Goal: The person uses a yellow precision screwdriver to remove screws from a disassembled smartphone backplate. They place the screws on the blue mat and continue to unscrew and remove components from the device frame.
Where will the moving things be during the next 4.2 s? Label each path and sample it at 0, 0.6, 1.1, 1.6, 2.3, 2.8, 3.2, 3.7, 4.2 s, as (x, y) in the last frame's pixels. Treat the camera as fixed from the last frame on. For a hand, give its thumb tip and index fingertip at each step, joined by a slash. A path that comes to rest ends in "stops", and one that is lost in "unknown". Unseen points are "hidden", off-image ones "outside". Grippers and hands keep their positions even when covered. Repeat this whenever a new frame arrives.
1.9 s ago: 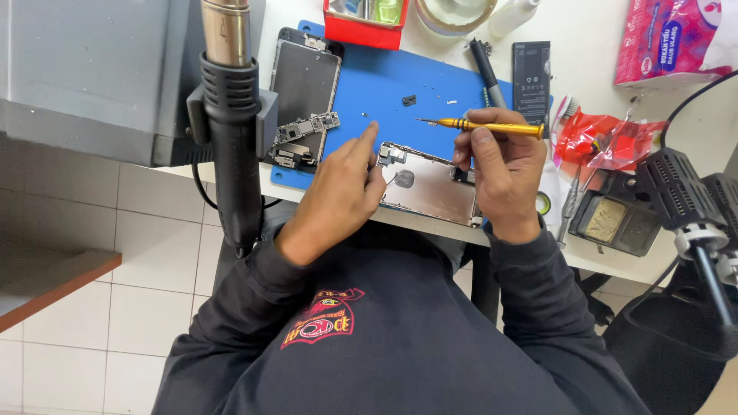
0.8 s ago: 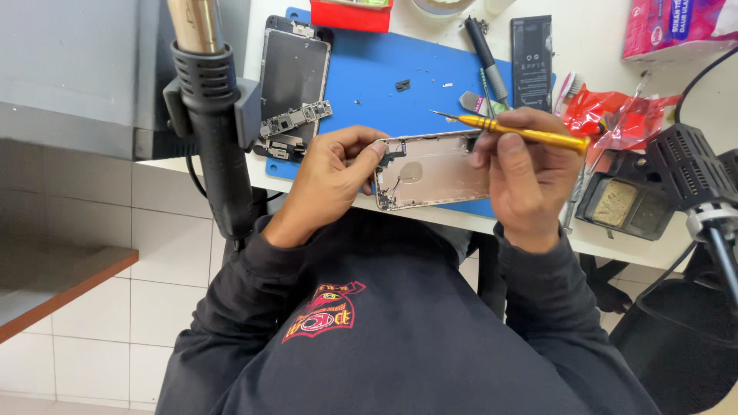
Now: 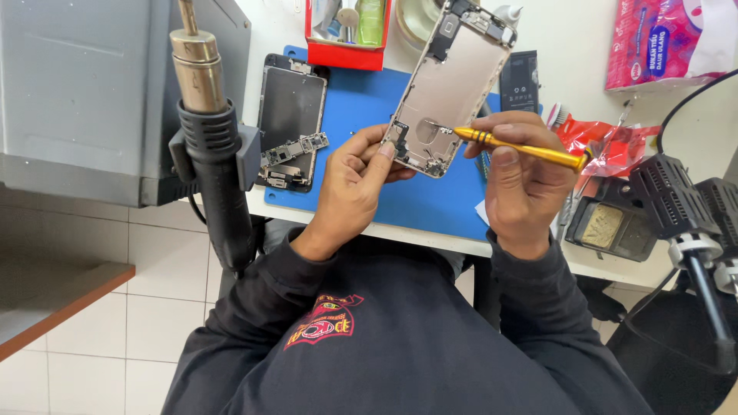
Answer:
yellow precision screwdriver: (513, 146) (484, 148) (464, 133) (445, 136) (439, 140) (435, 145) (436, 145) (463, 135) (439, 129)
rose-gold smartphone backplate: (450, 90) (382, 38) (370, 29) (368, 31) (372, 30) (370, 32) (370, 33) (380, 44) (392, 49)
left hand: (391, 146)/(402, 130) (360, 131)/(365, 111) (361, 123)/(360, 98) (358, 123)/(358, 96) (362, 124)/(360, 95) (361, 125)/(361, 95) (361, 126)/(359, 96) (365, 130)/(354, 93) (377, 144)/(353, 92)
right hand: (503, 147)/(501, 136) (478, 150)/(473, 138) (450, 137)/(493, 111) (431, 143)/(497, 102) (423, 146)/(470, 116) (421, 151)/(465, 125) (422, 151)/(466, 125) (454, 140)/(514, 103) (434, 131)/(478, 100)

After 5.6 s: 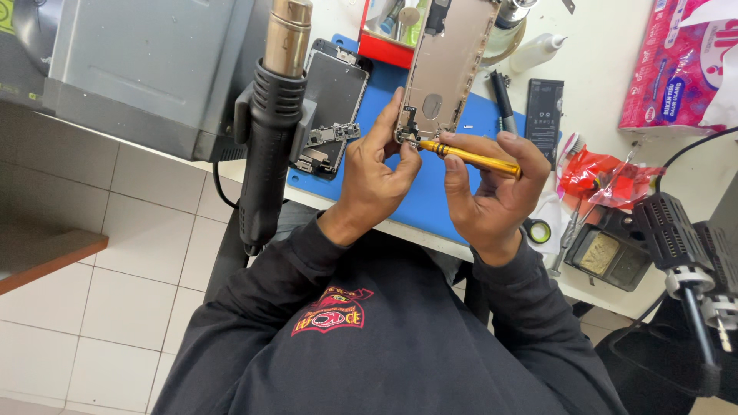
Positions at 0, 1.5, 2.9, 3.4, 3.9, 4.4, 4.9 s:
yellow precision screwdriver: (464, 154) (473, 164) (463, 177) (454, 184) (445, 171) (462, 182) (437, 197)
rose-gold smartphone backplate: (447, 61) (405, 72) (416, 86) (407, 83) (410, 86) (397, 63) (429, 54)
left hand: (406, 148)/(399, 94) (349, 134)/(341, 91) (360, 141)/(357, 95) (355, 140)/(349, 95) (357, 139)/(355, 96) (362, 129)/(350, 85) (388, 122)/(380, 78)
right hand: (452, 161)/(503, 136) (471, 163)/(483, 174) (473, 191)/(454, 140) (452, 190)/(449, 178) (439, 172)/(440, 162) (458, 185)/(453, 166) (432, 199)/(430, 180)

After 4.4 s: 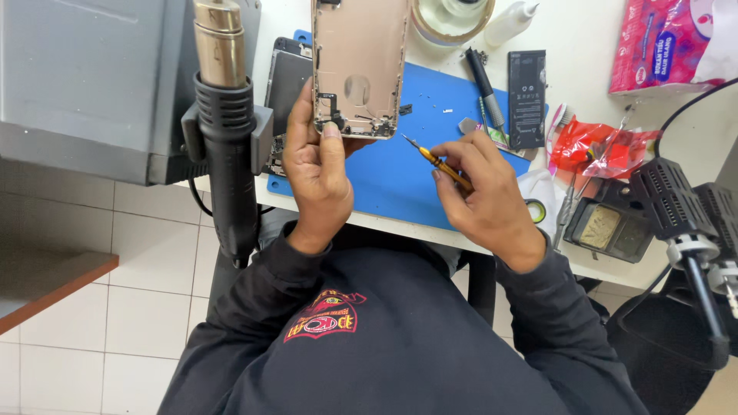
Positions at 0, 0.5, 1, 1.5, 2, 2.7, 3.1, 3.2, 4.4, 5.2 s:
yellow precision screwdriver: (444, 168) (417, 187) (408, 189) (408, 192) (406, 190) (415, 193) (466, 189) (462, 179) (418, 165) (418, 164)
rose-gold smartphone backplate: (359, 52) (390, 38) (397, 44) (397, 48) (403, 49) (410, 48) (428, 38) (427, 36) (430, 45) (431, 50)
left hand: (332, 125)/(313, 80) (356, 115)/(344, 69) (362, 117)/(354, 71) (364, 120)/(353, 72) (367, 120)/(358, 72) (369, 122)/(356, 71) (376, 128)/(362, 75) (380, 130)/(365, 75) (383, 136)/(368, 83) (383, 140)/(371, 90)
right hand: (439, 172)/(432, 153) (413, 190)/(408, 171) (405, 193)/(397, 178) (404, 193)/(397, 182) (406, 192)/(398, 182) (407, 197)/(404, 182) (452, 183)/(450, 166) (453, 175)/(454, 159) (415, 162)/(406, 160) (416, 165)/(409, 156)

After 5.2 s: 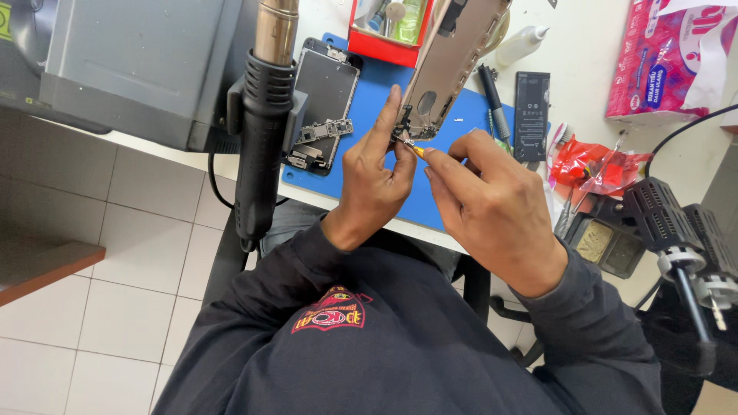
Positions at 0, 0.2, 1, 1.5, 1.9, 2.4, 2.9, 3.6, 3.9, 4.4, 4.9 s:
yellow precision screwdriver: (436, 161) (436, 162) (437, 162) (428, 161) (428, 165) (425, 170) (426, 171) (543, 139) (521, 118) (510, 108) (468, 169)
rose-gold smartphone backplate: (452, 62) (453, 64) (458, 80) (461, 93) (464, 106) (464, 124) (461, 130) (458, 106) (459, 96) (460, 100) (454, 101)
left hand: (399, 143)/(395, 94) (399, 142)/(397, 94) (407, 149)/(403, 98) (408, 160)/(411, 105) (410, 167)/(417, 116) (414, 174)/(424, 126) (411, 174)/(425, 128) (400, 154)/(407, 113) (400, 152)/(403, 110) (396, 148)/(406, 112) (387, 148)/(400, 112)
right hand: (434, 162)/(429, 153) (435, 162)/(439, 167) (443, 164)/(435, 154) (442, 165)/(436, 151) (444, 167)/(430, 152) (445, 166)/(417, 148) (443, 172)/(415, 147) (544, 136)/(544, 122) (537, 134)/(540, 100) (518, 131)/(523, 103) (463, 172)/(462, 157)

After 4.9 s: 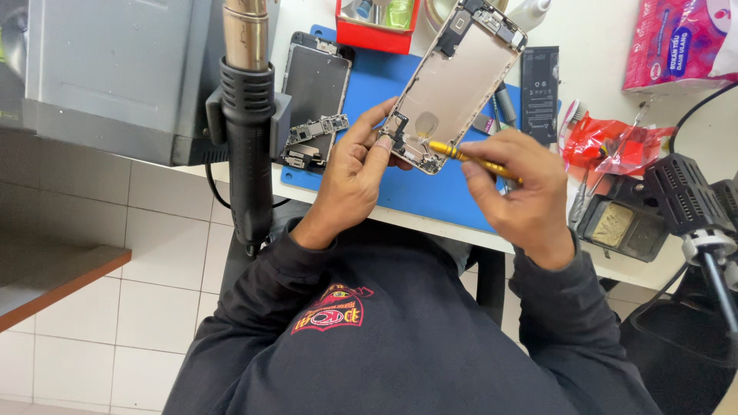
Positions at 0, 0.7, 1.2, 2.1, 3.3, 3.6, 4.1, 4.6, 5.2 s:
yellow precision screwdriver: (467, 158) (443, 173) (430, 168) (486, 152) (492, 122) (490, 120) (475, 116) (473, 112) (472, 118)
rose-gold smartphone backplate: (451, 85) (448, 78) (447, 81) (442, 79) (443, 170) stops
left hand: (383, 140)/(394, 102) (382, 139)/(393, 97) (385, 136)/(395, 94) (392, 138)/(404, 105) (385, 142)/(402, 125) (392, 138)/(402, 128) (397, 134)/(403, 131) stops
right hand: (462, 162)/(460, 146) (444, 172)/(436, 170) (439, 169)/(428, 169) (490, 155)/(482, 140) (495, 129)/(490, 115) (493, 126)/(486, 112) (476, 120)/(474, 105) (476, 120)/(466, 109) (476, 126)/(466, 113)

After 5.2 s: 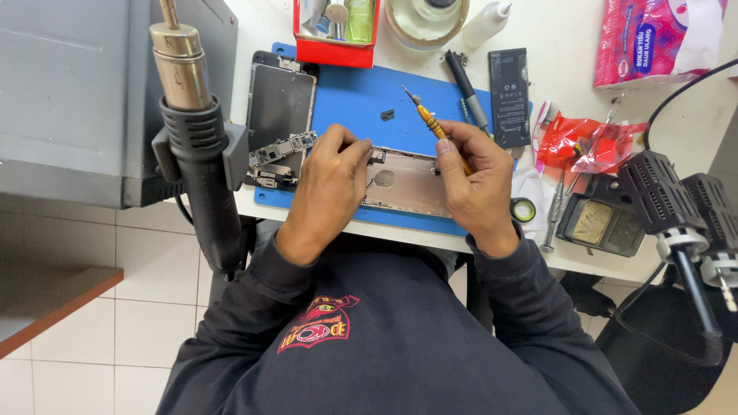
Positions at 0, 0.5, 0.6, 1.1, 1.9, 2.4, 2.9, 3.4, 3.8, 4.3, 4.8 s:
yellow precision screwdriver: (439, 133) (436, 141) (436, 145) (428, 151) (424, 155) (424, 159) (421, 158) (417, 161) (419, 162) stops
left hand: (367, 150)/(371, 147) (370, 135)/(371, 132) (374, 133)/(374, 129) (384, 132)/(383, 126) (381, 129)/(384, 128) (373, 121)/(379, 117) (381, 130)/(385, 125) (378, 130)/(383, 124) (372, 125)/(383, 127) (358, 120)/(373, 127) (355, 120)/(372, 123)
right hand: (443, 140)/(433, 127) (437, 147)/(433, 127) (433, 149)/(431, 129) (428, 155)/(424, 132) (422, 158)/(416, 138) (424, 158)/(415, 141) (422, 160)/(416, 142) (418, 165)/(414, 147) stops

